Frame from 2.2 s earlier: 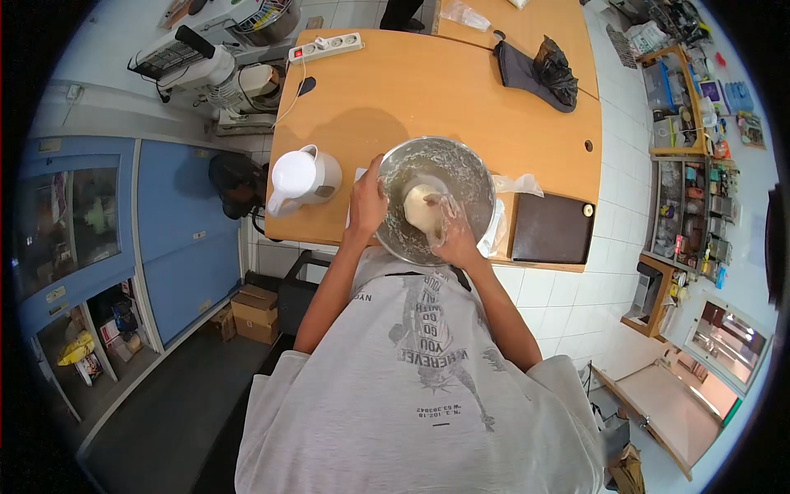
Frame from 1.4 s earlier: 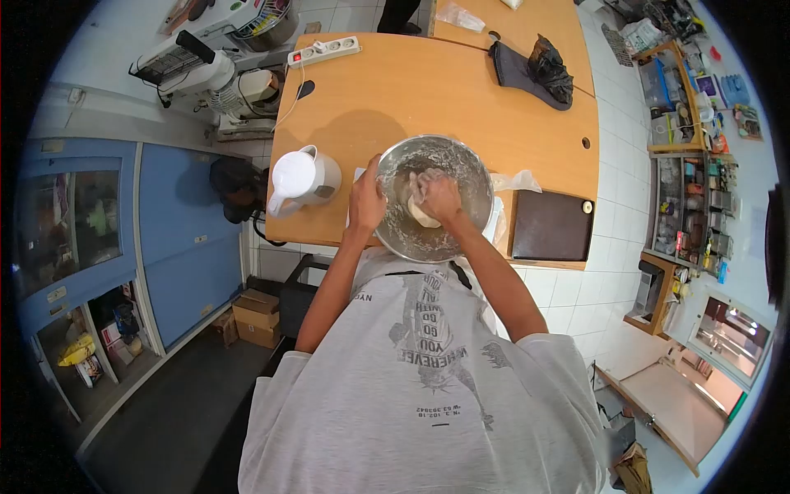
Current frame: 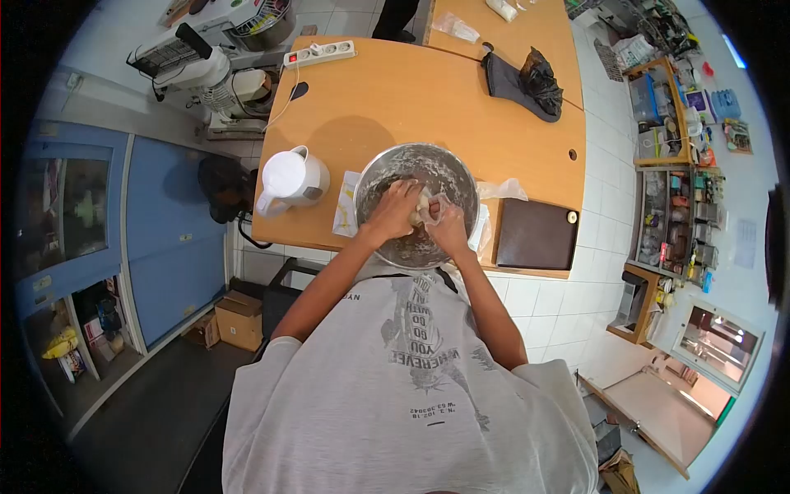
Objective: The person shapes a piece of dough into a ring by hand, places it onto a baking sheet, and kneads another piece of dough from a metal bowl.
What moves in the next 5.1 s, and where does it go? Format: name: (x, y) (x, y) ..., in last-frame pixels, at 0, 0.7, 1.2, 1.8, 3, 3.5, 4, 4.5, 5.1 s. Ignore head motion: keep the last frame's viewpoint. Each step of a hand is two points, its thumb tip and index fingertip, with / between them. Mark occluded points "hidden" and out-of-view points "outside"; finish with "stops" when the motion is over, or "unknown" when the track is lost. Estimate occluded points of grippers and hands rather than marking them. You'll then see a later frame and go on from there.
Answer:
small piece of dough: hidden hidden hidden hidden hidden (455, 189) (409, 195) (392, 199) (402, 199)
left hand: (413, 226)/(420, 177) (409, 225)/(419, 187) (411, 223)/(419, 188) (412, 216)/(423, 185) (414, 221)/(428, 193) (423, 228)/(424, 177) (406, 187)/(414, 183) (394, 200)/(391, 188) (403, 221)/(414, 201)
right hand: (422, 208)/(430, 204) (418, 215)/(418, 203) (424, 233)/(423, 217) (422, 212)/(423, 204) (428, 231)/(423, 214) (448, 193)/(447, 175) (416, 214)/(419, 183) (426, 218)/(429, 203) (426, 222)/(427, 205)

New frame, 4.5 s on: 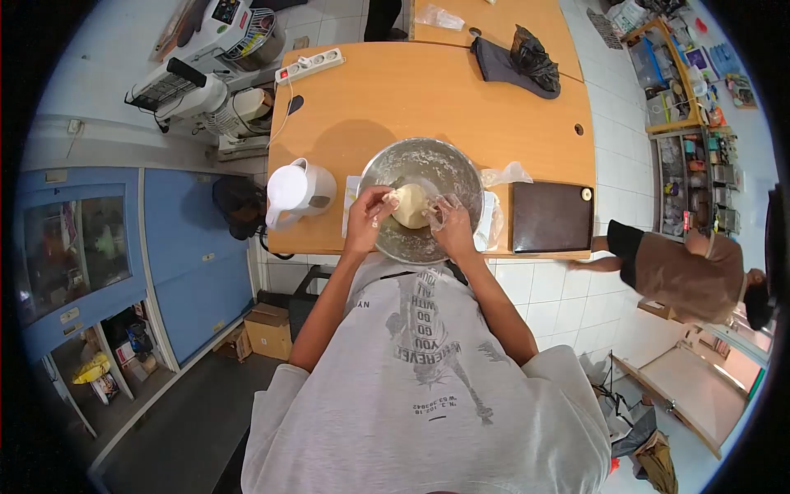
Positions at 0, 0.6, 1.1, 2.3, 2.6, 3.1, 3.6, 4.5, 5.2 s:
small piece of dough: (391, 199) (404, 197) (406, 196) (406, 196) (405, 198) (402, 208) (415, 196) (409, 195) (408, 188)
left hand: (393, 199)/(390, 187) (407, 219)/(416, 198) (412, 220)/(418, 196) (411, 217)/(417, 195) (409, 218)/(414, 197) (414, 216)/(407, 191) (413, 202)/(408, 176) (404, 194)/(407, 181) (410, 192)/(408, 171)
right hand: (429, 213)/(431, 197) (431, 217)/(430, 200) (433, 224)/(424, 199) (434, 223)/(433, 207) (446, 222)/(444, 214) (454, 204)/(454, 183) (432, 208)/(428, 187) (423, 209)/(416, 190) (427, 213)/(427, 182)

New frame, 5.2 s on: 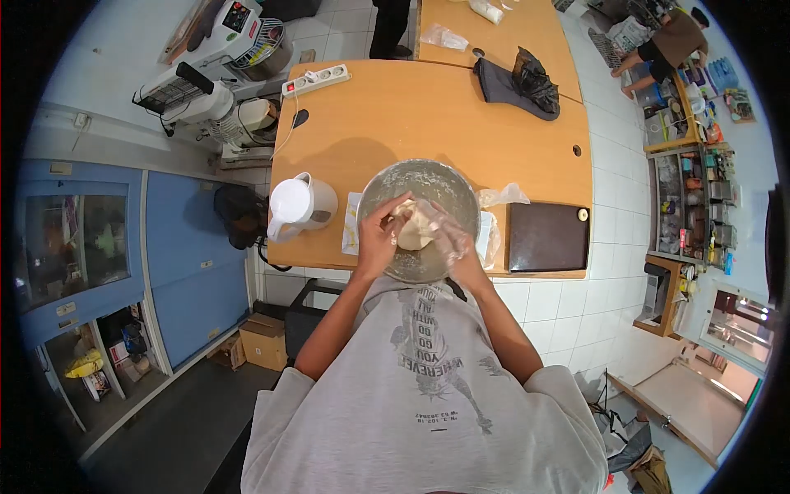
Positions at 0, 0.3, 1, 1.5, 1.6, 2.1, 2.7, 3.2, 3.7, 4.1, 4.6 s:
small piece of dough: (409, 207) (390, 198) (412, 206) (423, 222) (433, 231) (445, 241) (423, 232) (435, 234) (412, 241) hidden hidden
left hand: (410, 211)/(409, 190) (394, 203)/(388, 180) (413, 212)/(409, 186) (424, 229)/(425, 202) (431, 240)/(439, 217) (440, 247)/(453, 225) (426, 243)/(425, 217) (437, 239)/(431, 200) (396, 232)/(406, 219) (426, 232)/(450, 203) (449, 237)/(450, 205)
right hand: (426, 232)/(427, 202) (469, 201)/(435, 189) (435, 213)/(426, 191) (430, 222)/(431, 191) (433, 228)/(432, 195) (456, 230)/(450, 195) (466, 240)/(463, 194) (446, 242)/(449, 221) (448, 253)/(450, 221) (437, 243)/(439, 200) (452, 259)/(459, 202)

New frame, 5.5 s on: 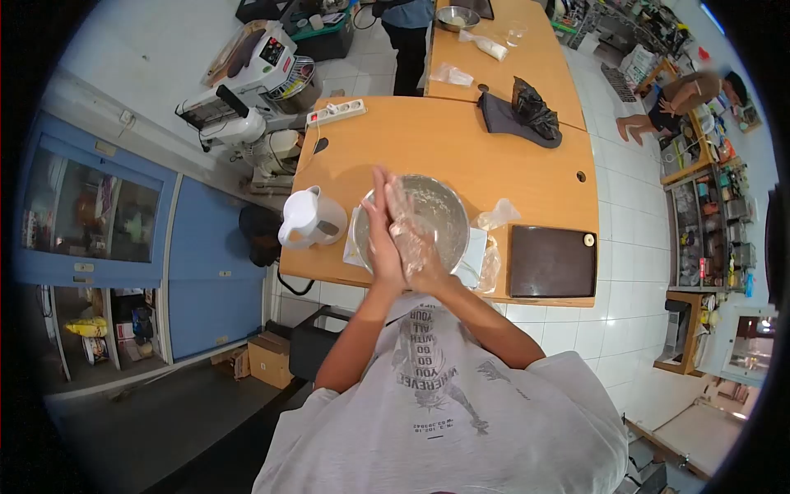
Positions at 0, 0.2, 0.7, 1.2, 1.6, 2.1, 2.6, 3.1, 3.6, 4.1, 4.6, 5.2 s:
small piece of dough: hidden hidden (395, 237) (414, 236) hidden hidden hidden hidden hidden hidden hidden hidden
left hand: (371, 198)/(384, 167) (375, 223)/(378, 186) (353, 200)/(375, 166) (367, 204)/(377, 161) (399, 215)/(421, 194) (405, 209)/(412, 184) (387, 217)/(417, 195) (390, 221)/(409, 186) (400, 215)/(421, 195) (401, 218)/(442, 199) (375, 205)/(414, 183) (364, 196)/(397, 169)
right hand: (390, 229)/(388, 184) (387, 233)/(383, 187) (427, 204)/(381, 178) (409, 209)/(396, 165) (412, 209)/(406, 169) (377, 254)/(368, 211) (400, 233)/(395, 196) (386, 247)/(367, 224) (392, 237)/(380, 207) (403, 209)/(418, 175) (373, 268)/(354, 234) (381, 242)/(367, 215)

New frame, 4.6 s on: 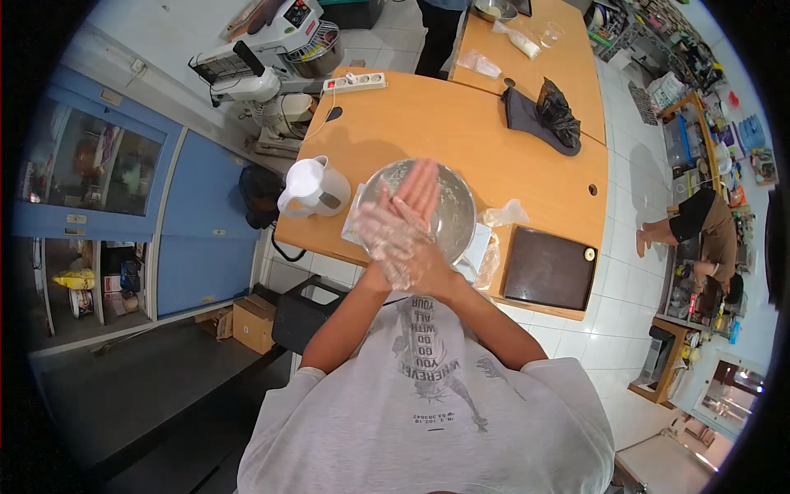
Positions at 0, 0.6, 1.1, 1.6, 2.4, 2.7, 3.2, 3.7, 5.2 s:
small piece of dough: hidden hidden hidden hidden hidden (401, 224) (406, 223) (411, 222) (415, 209)
left hand: (387, 189)/(431, 171) (376, 178)/(415, 154) (403, 209)/(437, 191) (388, 191)/(408, 167) (384, 185)/(422, 163) (391, 183)/(421, 162) (393, 191)/(434, 165) (367, 178)/(412, 156) (400, 202)/(409, 200)
right hand: (375, 255)/(360, 217) (387, 229)/(376, 198) (402, 225)/(399, 194) (389, 222)/(383, 191) (390, 223)/(380, 191) (480, 174)/(448, 149) (395, 200)/(404, 146) (451, 159)/(430, 132) (427, 204)/(423, 195)

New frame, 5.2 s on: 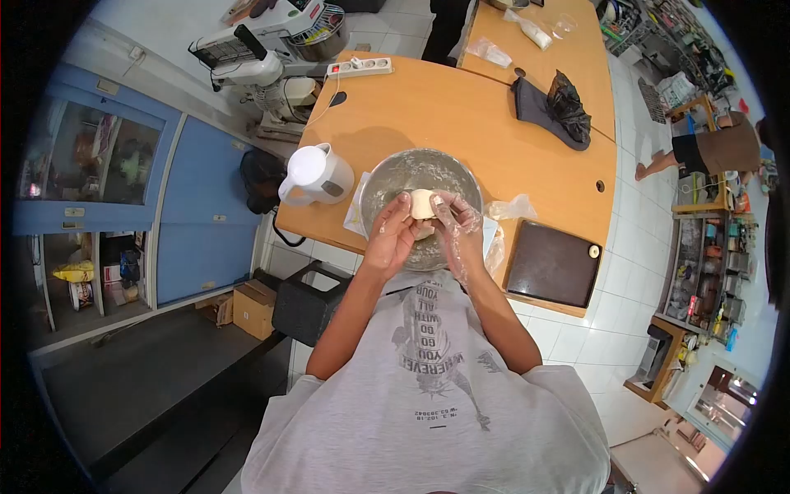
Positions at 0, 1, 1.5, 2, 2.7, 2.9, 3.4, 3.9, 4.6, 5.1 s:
left hand: (406, 196)/(416, 194) (413, 211)/(418, 194) (426, 209)/(424, 192) (407, 201)/(413, 194) (409, 205)/(417, 196) (407, 203)/(415, 190) (411, 202)/(412, 184) (411, 208)/(406, 195) (404, 202)/(414, 190) (411, 205)/(414, 191)
right hand: (435, 199)/(430, 189) (447, 221)/(438, 205) (437, 206)/(440, 189) (440, 207)/(445, 189) (442, 201)/(437, 193) (441, 201)/(440, 188) (426, 218)/(428, 195) (435, 210)/(434, 193) (434, 213)/(437, 190) (434, 213)/(433, 195)

